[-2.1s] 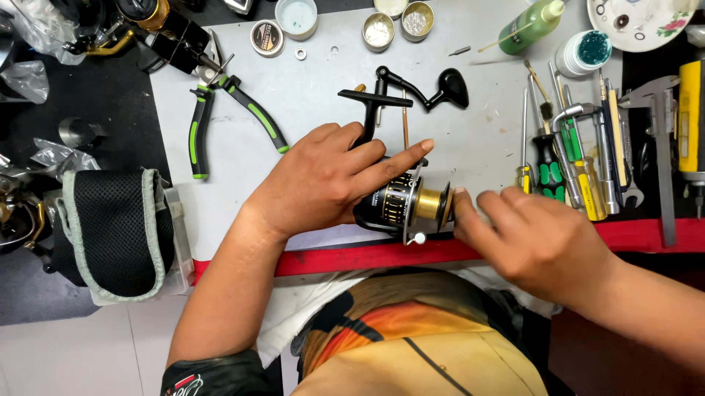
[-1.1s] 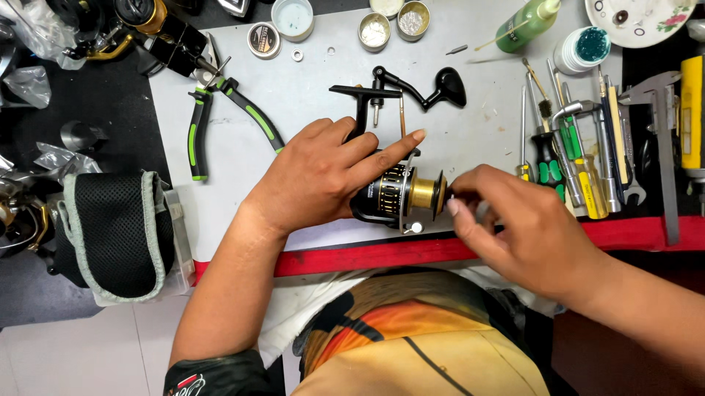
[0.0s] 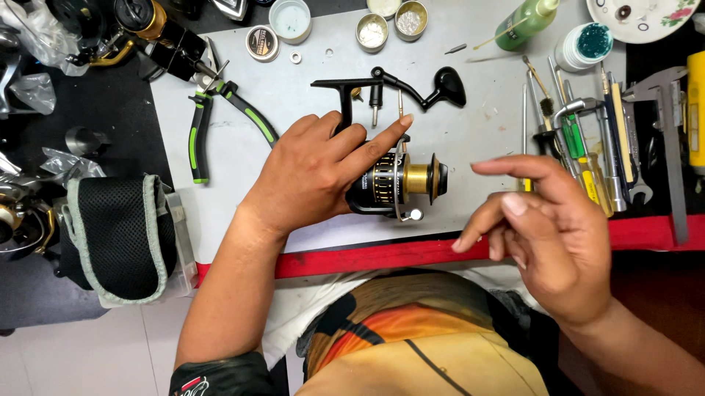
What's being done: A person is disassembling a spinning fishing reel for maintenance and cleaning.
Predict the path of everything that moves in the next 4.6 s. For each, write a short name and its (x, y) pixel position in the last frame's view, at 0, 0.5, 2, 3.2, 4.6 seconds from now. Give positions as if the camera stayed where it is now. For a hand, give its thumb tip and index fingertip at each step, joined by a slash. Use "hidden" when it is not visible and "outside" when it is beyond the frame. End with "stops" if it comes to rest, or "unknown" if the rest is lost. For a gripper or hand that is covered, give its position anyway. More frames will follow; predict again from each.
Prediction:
black spinning reel body: (352, 179) (351, 176) (349, 173) (336, 161) (364, 216)
gold and black spool: (404, 178) (404, 175) (401, 169) (389, 174) (516, 132)
round black drag knob: (442, 179) (443, 175) (440, 170) (440, 150) (451, 149)
left hand: (391, 172)/(407, 119) (394, 176)/(406, 115) (383, 167)/(399, 112) (375, 162)/(374, 102) (407, 250)/(382, 176)
right hand: (507, 194)/(485, 164) (504, 187)/(483, 156) (478, 181)/(470, 150) (435, 170)/(433, 138) (526, 134)/(542, 92)

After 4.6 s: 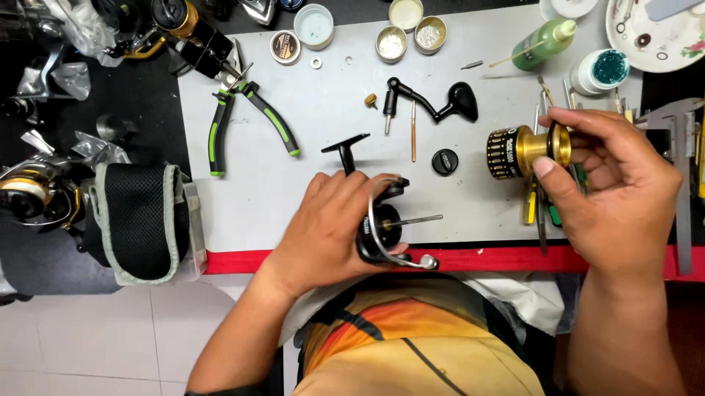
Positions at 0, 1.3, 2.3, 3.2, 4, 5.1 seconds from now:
black spinning reel body: (372, 220) (404, 196) stops
gold and black spool: (527, 151) (629, 262) outside (471, 243) (439, 266) (491, 237)
white tissue: hidden hidden outside (558, 255) (467, 247) (534, 281)
left hand: (411, 255)/(393, 183) (688, 284)/(637, 191) outside (433, 234)/(485, 186) (413, 282)/(436, 177) (459, 195)/(504, 181)
right hand: (537, 154)/(555, 114) (599, 289)/(641, 234) unknown

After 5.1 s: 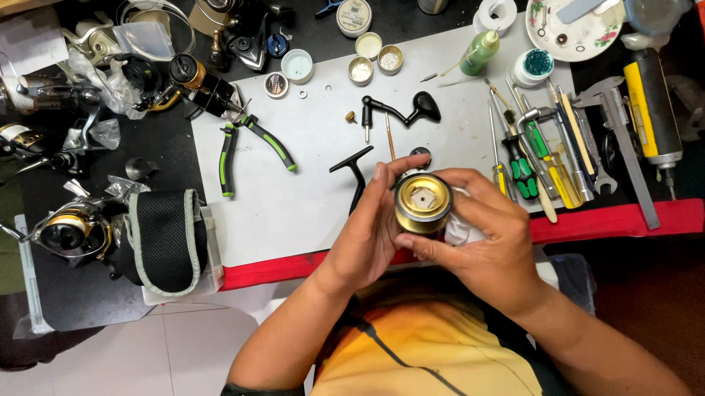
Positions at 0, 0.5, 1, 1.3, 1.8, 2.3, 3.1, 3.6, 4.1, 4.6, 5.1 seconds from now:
gold and black spool: (422, 202) (411, 209) (431, 202) (418, 219) (404, 218) (397, 231) (404, 234) (414, 214) (405, 200) (423, 200) (432, 219)
white tissue: (457, 229) (453, 226) (463, 215) (454, 228) (493, 190) (407, 219) (426, 222) (462, 210) (475, 232) (472, 211) (474, 203)
left hand: (389, 171)/(430, 161) (406, 201)/(424, 164) (422, 210)/(430, 176) (405, 220)/(424, 205) (413, 238)/(416, 191) (375, 242)/(415, 219) (385, 197)/(412, 215) (420, 232)/(403, 191) (419, 225)/(411, 197) (443, 214)/(413, 177) (460, 229)/(446, 193)
right hand: (399, 244)/(415, 201) (407, 237)/(425, 193) (409, 231)/(433, 187) (403, 257)/(407, 193) (473, 195)/(470, 174) (418, 231)/(414, 217) (434, 230)/(435, 220) (440, 197)/(437, 198) (454, 214)/(458, 222) (443, 201)/(458, 185) (451, 190)/(460, 191)

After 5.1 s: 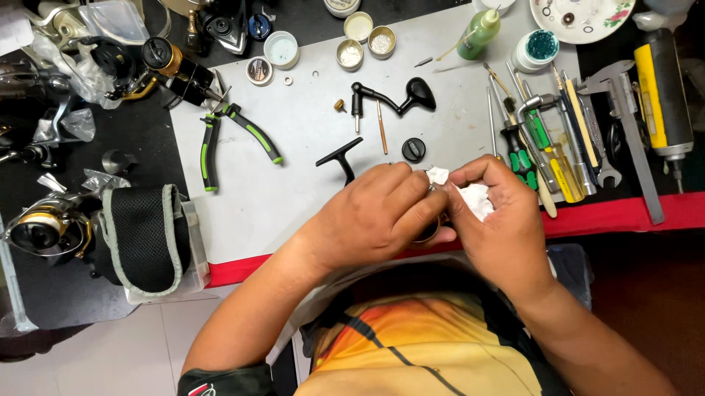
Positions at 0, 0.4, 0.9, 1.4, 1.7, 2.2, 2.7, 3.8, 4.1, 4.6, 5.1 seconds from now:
gold and black spool: (425, 218) (423, 202) (424, 230) (414, 217) (410, 258) (406, 217) (413, 243) (401, 185) (391, 178) (430, 202) (475, 96)
white tissue: (471, 199) (478, 223) (463, 210) (473, 219) (453, 215) (464, 223) (434, 203) (444, 218) (438, 235) (479, 221) (501, 116)
left hand: (455, 229)/(441, 190) (447, 213)/(410, 170) (448, 249)/(430, 219) (443, 229)/(409, 181) (443, 271)/(417, 226) (429, 234)/(398, 184) (413, 230)/(414, 244) (401, 224)/(378, 151) (391, 215)/(366, 147) (437, 224)/(416, 155) (355, 223)/(339, 196)
right hand: (447, 185)/(456, 185) (453, 205)/(470, 203) (435, 197)/(447, 201) (441, 205)/(460, 204) (423, 203)/(446, 222) (434, 208)/(453, 208) (404, 203)/(418, 207) (424, 206)/(421, 176) (427, 219)/(425, 201) (427, 236)/(436, 166) (462, 108)/(477, 69)

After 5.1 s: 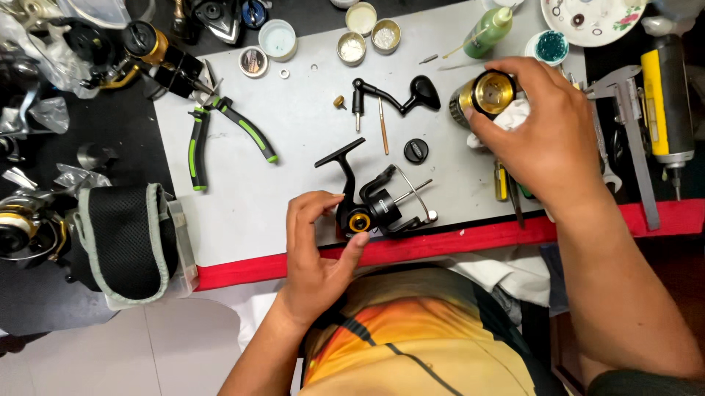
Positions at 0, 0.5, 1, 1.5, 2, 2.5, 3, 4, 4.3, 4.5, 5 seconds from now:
black spinning reel body: (368, 211) (373, 204) (383, 207) (402, 131) (446, 107) (489, 123) (416, 145) (368, 164) (362, 169) stops
white tissue: (507, 119) (536, 122) (451, 192) (449, 179) (525, 151) (583, 142) stops
green and black screwdriver: (524, 187) (524, 187) (524, 187) (524, 187) (524, 187) (524, 187) (528, 157) (499, 220) (511, 224) (501, 223) (502, 229)
slim grey metal tool: (515, 200) (515, 200) (515, 200) (515, 200) (515, 200) (563, 177) (548, 172) (517, 162) stops
left hand: (359, 230)/(342, 201) (403, 236)/(387, 171) (401, 225)/(380, 168) (426, 163)/(419, 97) (422, 166)/(415, 119) (431, 178)/(426, 127) (421, 177)/(420, 129) (405, 178)/(419, 137) stops
right hand: (471, 110)/(489, 70) (490, 122)/(531, 73) (472, 200)/(459, 193) (476, 196)/(460, 188) (566, 157)/(560, 149) (562, 156)/(573, 138) (523, 160)/(539, 147) (482, 212)/(483, 199) (485, 215)/(493, 206) (479, 218)/(486, 204) (475, 228)/(481, 208)

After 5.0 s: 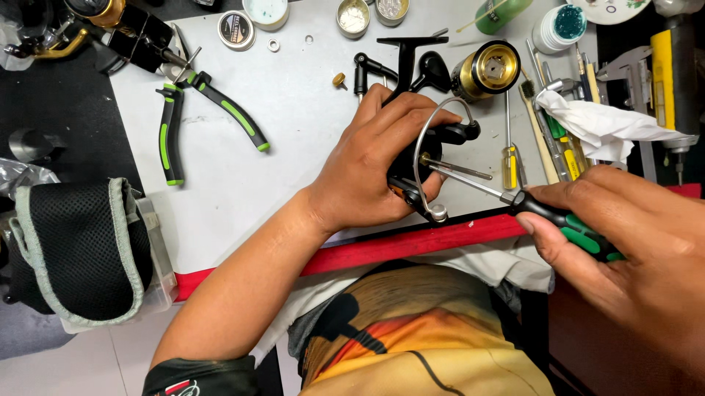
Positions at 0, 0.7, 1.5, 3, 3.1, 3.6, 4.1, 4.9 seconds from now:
black spinning reel body: (415, 160) (413, 169) (408, 154) (406, 150) (406, 149) (406, 150) (409, 148) (401, 159)
green and black screwdriver: (560, 220) (530, 209) (526, 195) (533, 175) (536, 187) (525, 178) (531, 183) (498, 221)
left hand: (435, 166)/(455, 120) (425, 174)/(445, 132) (426, 162)/(443, 119) (422, 158)/(438, 113) (426, 158)/(439, 113) (423, 154)/(438, 109) (432, 157)/(441, 108) (379, 152)/(403, 151)
right hand: (525, 220)/(529, 196) (509, 215)/(538, 221) (540, 186)/(527, 189) (517, 180)/(543, 167) (560, 173)/(525, 170) (511, 195)/(530, 155) (497, 195)/(530, 163) (489, 201)/(502, 204)

